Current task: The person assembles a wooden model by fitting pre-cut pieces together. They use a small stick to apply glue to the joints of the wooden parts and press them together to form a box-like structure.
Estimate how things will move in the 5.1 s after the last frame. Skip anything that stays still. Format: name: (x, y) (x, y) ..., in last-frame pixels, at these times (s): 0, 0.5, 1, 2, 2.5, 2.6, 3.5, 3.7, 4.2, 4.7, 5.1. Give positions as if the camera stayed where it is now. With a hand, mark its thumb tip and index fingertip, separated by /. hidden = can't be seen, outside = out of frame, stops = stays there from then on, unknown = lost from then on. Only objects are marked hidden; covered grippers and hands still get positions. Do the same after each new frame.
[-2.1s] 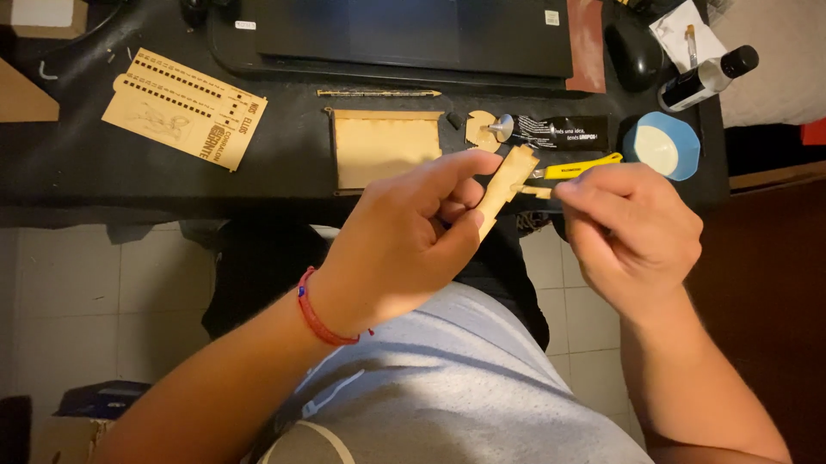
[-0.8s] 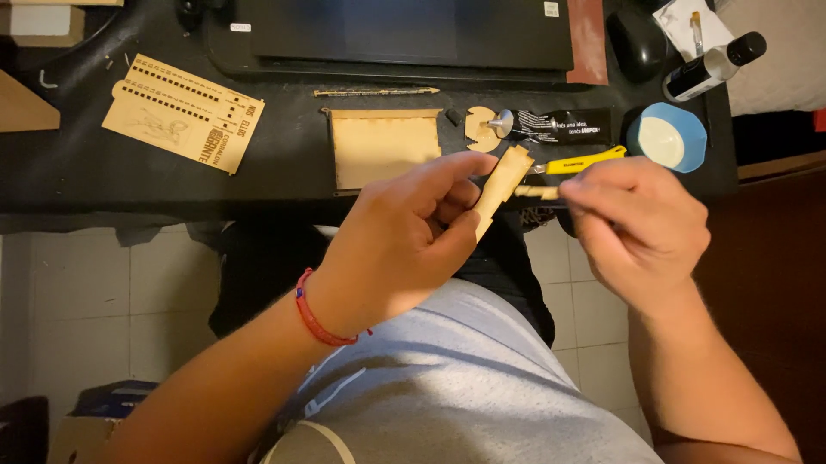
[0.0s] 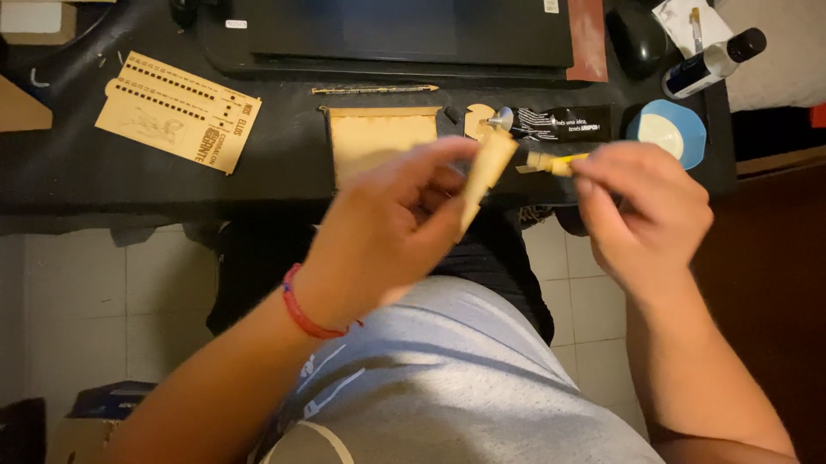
notched wooden side panel: (485, 178) (396, 134) (384, 136) (444, 123) (485, 123) (489, 125) (495, 131) (489, 125) (417, 90) (407, 97) (406, 100)
small wooden glue stick: (555, 162) (504, 141) (497, 141) (673, 12) (531, 165) (527, 167) (535, 171) (515, 205) (505, 137) (492, 136) (496, 135)
left hand: (459, 203)/(484, 159) (386, 155)/(381, 109) (365, 156)/(368, 109) (426, 160)/(436, 146) (464, 155)/(464, 176) (466, 156)/(464, 180) (472, 162)/(471, 174) (468, 154)/(469, 168) (408, 121)/(413, 124) (393, 130)/(401, 133) (393, 133)/(400, 134)
right hand: (587, 170)/(575, 169) (516, 152)/(514, 152) (515, 148)/(512, 152) (698, 40)/(708, 43) (573, 166)/(568, 171) (574, 167)/(565, 172) (586, 162)/(571, 174) (555, 196)/(544, 205) (518, 154)/(518, 154) (507, 152)/(505, 153) (516, 140)/(509, 142)

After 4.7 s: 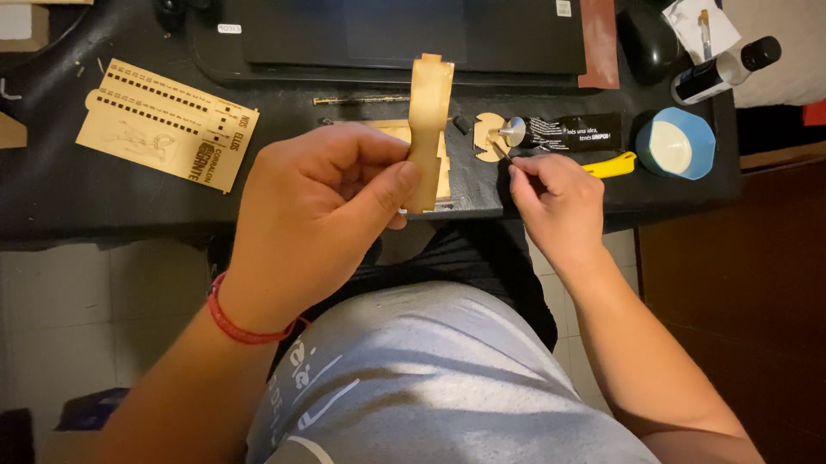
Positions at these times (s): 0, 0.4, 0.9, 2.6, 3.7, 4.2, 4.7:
notched wooden side panel: (427, 131) (426, 134) (441, 142) (526, 189) (570, 236) (577, 241) (591, 245)
small wooden glue stick: (501, 151) (505, 149) (610, 78) outside (601, 272) (582, 294) (614, 267)
left hand: (413, 168)/(420, 169) (412, 170)/(418, 169) (426, 168)/(435, 179) (488, 217)/(491, 237) (534, 268)/(528, 290) (537, 274)/(534, 297) (559, 272)/(555, 281)
right hand: (517, 168)/(514, 168) (525, 156)/(518, 157) (634, 88)/(637, 93) (797, 239)/(773, 229) (627, 280)/(629, 285) (624, 305)/(624, 304) (634, 280)/(647, 275)

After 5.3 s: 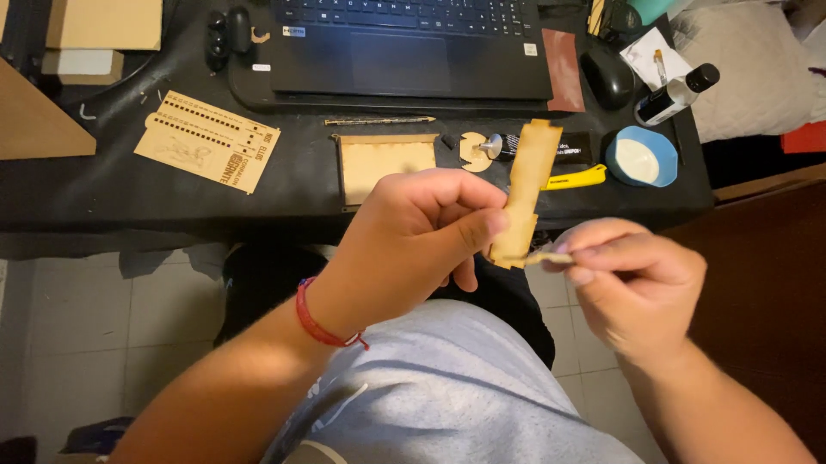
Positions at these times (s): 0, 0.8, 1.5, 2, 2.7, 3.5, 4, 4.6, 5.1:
notched wooden side panel: (525, 193) (501, 178) (502, 174) (508, 191) (517, 222) (518, 240) (516, 240) (518, 243) (518, 248)
small wooden glue stick: (545, 258) (544, 248) (542, 252) (555, 250) (572, 205) (583, 191) (587, 188) (571, 190) (576, 194)
left hand: (504, 217)/(502, 232) (482, 207)/(477, 231) (492, 205)/(491, 223) (493, 217)/(490, 240) (493, 244)/(482, 266) (490, 256)/(478, 275) (487, 257)/(478, 279) stops
right hand: (570, 270)/(582, 261) (572, 259)/(576, 258) (567, 263)/(568, 265) (579, 260)/(585, 256) (605, 210)/(608, 209) (616, 191)/(620, 187) (633, 185)/(628, 176) (601, 166)/(609, 177) (608, 169)/(606, 174)

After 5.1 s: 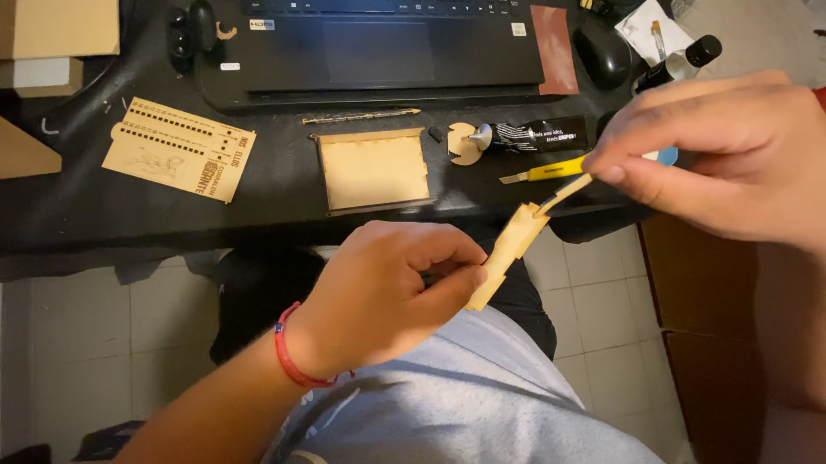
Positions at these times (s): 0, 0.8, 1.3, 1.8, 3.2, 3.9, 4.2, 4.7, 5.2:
notched wooden side panel: (507, 254) (443, 228) (310, 195) (405, 152) (449, 153) (502, 187) (504, 203) (438, 220) (447, 173)
small wooden glue stick: (568, 191) (595, 121) (495, 160) (490, 161) hidden (481, 150) (481, 150) hidden hidden
engraved wooden lid with rows of holes: (178, 150) (178, 150) (178, 150) (178, 150) (186, 149) (171, 148) (192, 170) (385, 194) (385, 162)
left hand: (470, 270)/(469, 289) (412, 246)/(424, 245) (300, 218)/(300, 216) (388, 175)/(390, 176) (197, 162)/(133, 162) (132, 155)/(104, 104) (187, 123)/(153, 64) (401, 125)/(424, 106) (271, 191)/(277, 174)
right hand: (601, 165)/(599, 170) (627, 120)/(631, 110) (510, 172)/(506, 178) (515, 171)/(504, 168) (457, 156)/(463, 158) (509, 190)/(507, 183) (510, 209)/(502, 203) (447, 220)/(448, 220) (452, 173)/(443, 172)

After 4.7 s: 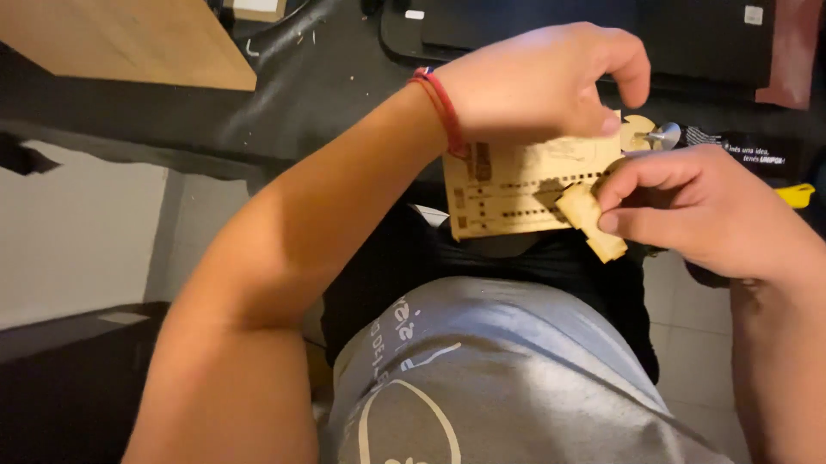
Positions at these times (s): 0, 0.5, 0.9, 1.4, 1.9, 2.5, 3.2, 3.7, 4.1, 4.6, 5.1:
notched wooden side panel: (591, 222) (606, 171) (601, 177) (592, 179) (589, 179) (589, 179) (586, 175) (582, 172) (581, 176) (585, 179) (597, 167)
engraved wooden lid with rows of holes: (532, 178) (540, 144) (540, 144) (539, 144) (534, 144) (532, 142) (529, 138) (527, 136) (530, 139) stops
left hand: (600, 112)/(629, 95) (430, 151)/(441, 136) (471, 187)/(446, 165) (468, 185)/(449, 182) (463, 181)/(445, 184) (463, 181)/(446, 187) (452, 172)/(446, 186) (447, 166)/(441, 188) (470, 201)/(470, 99) (475, 198)/(486, 86) (493, 220)/(510, 86)
right hand: (603, 224)/(604, 225) (613, 173)/(601, 169) (608, 178)/(601, 172) (602, 182)/(595, 181) (597, 181)/(592, 181) (596, 182)/(592, 181) (596, 178)/(590, 175) (591, 176)/(589, 173) (590, 177)/(588, 177) (593, 181)/(592, 181) (604, 167)/(602, 165)

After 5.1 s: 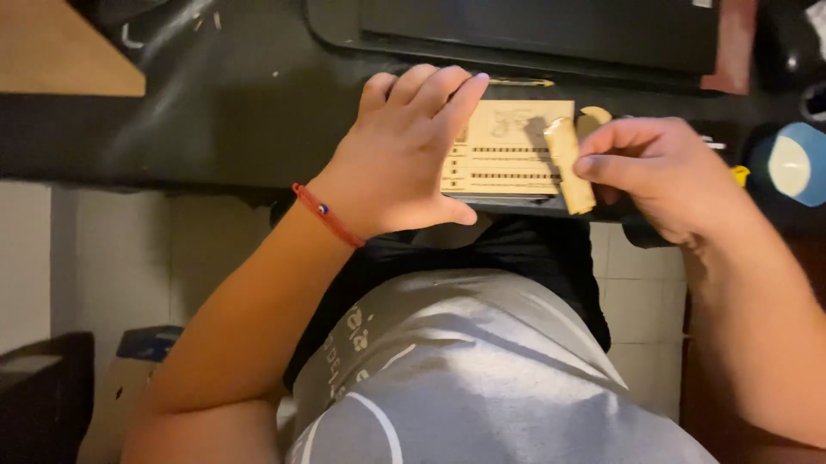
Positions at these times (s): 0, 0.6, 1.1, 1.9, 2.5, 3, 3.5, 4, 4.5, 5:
notched wooden side panel: (569, 166) (622, 163) (545, 161) (558, 153) (523, 142) (519, 139) (501, 145) (496, 140) (503, 152) (527, 162)
engraved wooden lid with rows of holes: (503, 147) (515, 135) (486, 136) (471, 116) (473, 117) (472, 114) (463, 118) (463, 117) (464, 122) (477, 130)
partly assembled wooden box: (497, 160) (506, 157) (481, 155) (464, 142) (471, 143) (470, 138) (458, 141) (454, 139) (455, 144) (472, 151)
left hand: (465, 229)/(477, 84) (470, 208)/(506, 89) (440, 203)/(480, 89) (430, 185)/(467, 70) (429, 188)/(469, 73) (425, 185)/(460, 69) (415, 187)/(451, 73) (415, 189)/(451, 71) (415, 192)/(460, 79) (434, 190)/(462, 94)
right hand: (577, 166)/(574, 165) (626, 164)/(634, 173) (558, 168)/(560, 183) (567, 152)/(575, 163) (520, 141)/(535, 153) (525, 145)/(527, 156) (499, 142)/(499, 157) (497, 142)/(509, 161) (513, 165)/(499, 172) (523, 167)/(519, 154)

